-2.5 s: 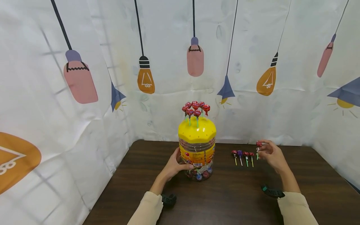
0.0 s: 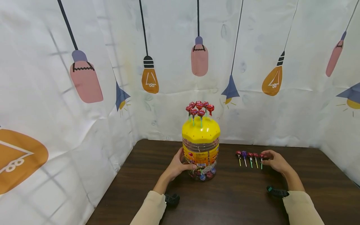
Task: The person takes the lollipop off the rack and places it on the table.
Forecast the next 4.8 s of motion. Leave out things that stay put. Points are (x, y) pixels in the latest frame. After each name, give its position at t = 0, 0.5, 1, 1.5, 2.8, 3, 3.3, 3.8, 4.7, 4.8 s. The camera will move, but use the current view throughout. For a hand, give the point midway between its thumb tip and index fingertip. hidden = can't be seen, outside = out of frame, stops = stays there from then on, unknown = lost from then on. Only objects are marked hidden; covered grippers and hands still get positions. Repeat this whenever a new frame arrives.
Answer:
red lollipop with white stick: (210, 109) (210, 109) (210, 109) (210, 109) (229, 102) (234, 110) (242, 123) (254, 137) (266, 153) (268, 154)
right hand: (259, 159) (259, 145) (234, 136) (214, 118) (223, 104) (228, 112) (236, 124) (249, 138) (261, 155) (263, 156)

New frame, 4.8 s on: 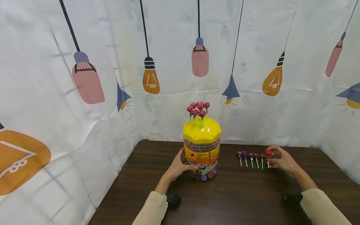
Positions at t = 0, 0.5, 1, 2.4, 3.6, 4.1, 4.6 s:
purple-red lollipop with green stick: (202, 115) (202, 115) (202, 115) (202, 115) (202, 115) (208, 109) (227, 122)
right hand: (263, 156) (265, 157) (264, 159) (234, 126) (197, 115) (204, 110) (222, 124)

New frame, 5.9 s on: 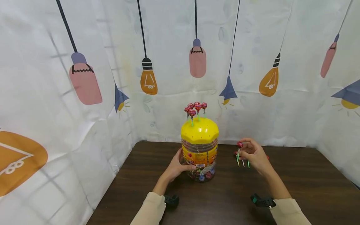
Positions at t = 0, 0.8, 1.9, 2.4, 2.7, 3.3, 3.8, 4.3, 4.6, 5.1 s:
purple-red lollipop with green stick: (240, 146) (239, 161) (239, 166) stops
pink-red lollipop with green stick: (204, 106) (204, 106) (204, 106) (204, 106) (204, 106) (204, 106) (204, 106) (204, 107) (204, 104) (211, 101)
right hand: (235, 148) (234, 163) (234, 170) (234, 168) (234, 161) (223, 135) (207, 109) (199, 107) (199, 105) (205, 101)

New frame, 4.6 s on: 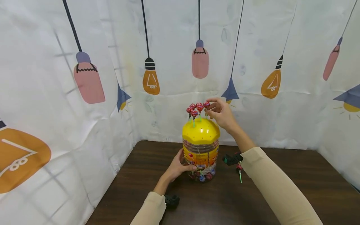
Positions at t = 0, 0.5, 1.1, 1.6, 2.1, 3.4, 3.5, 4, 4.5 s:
pink-red lollipop with green stick: (206, 105) (213, 102) (218, 110) (225, 116) (235, 129) (246, 159) (246, 162) (246, 166) (245, 168)
right hand: (201, 106) (207, 102) (212, 110) (220, 116) (229, 130) (242, 161) (241, 163) (240, 168) (241, 170)

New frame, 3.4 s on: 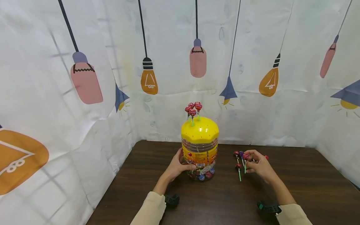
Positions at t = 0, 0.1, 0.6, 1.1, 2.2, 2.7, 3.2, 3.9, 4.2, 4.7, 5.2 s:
pink-red lollipop with green stick: (245, 157) (245, 160) (245, 165) (244, 166) stops
bright red lollipop with green stick: (199, 108) (199, 108) (199, 108) (199, 108) (199, 108) (199, 108) (199, 108) (199, 108) (199, 107) (200, 105) (207, 103)
right hand: (241, 159) (240, 161) (240, 166) (240, 168) (240, 169) (240, 155) (222, 133) (196, 107) (194, 107) (193, 105) (200, 103)

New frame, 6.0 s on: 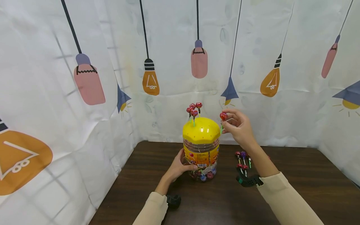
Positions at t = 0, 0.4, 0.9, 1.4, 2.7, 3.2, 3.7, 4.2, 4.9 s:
bright red lollipop with green stick: (223, 117) (233, 128) (245, 144) (250, 153) (252, 168) (251, 169) (251, 170) (251, 170) hidden
right hand: (217, 117) (227, 129) (239, 144) (244, 153) (246, 170) (246, 171) (248, 170) (237, 149) (197, 114)

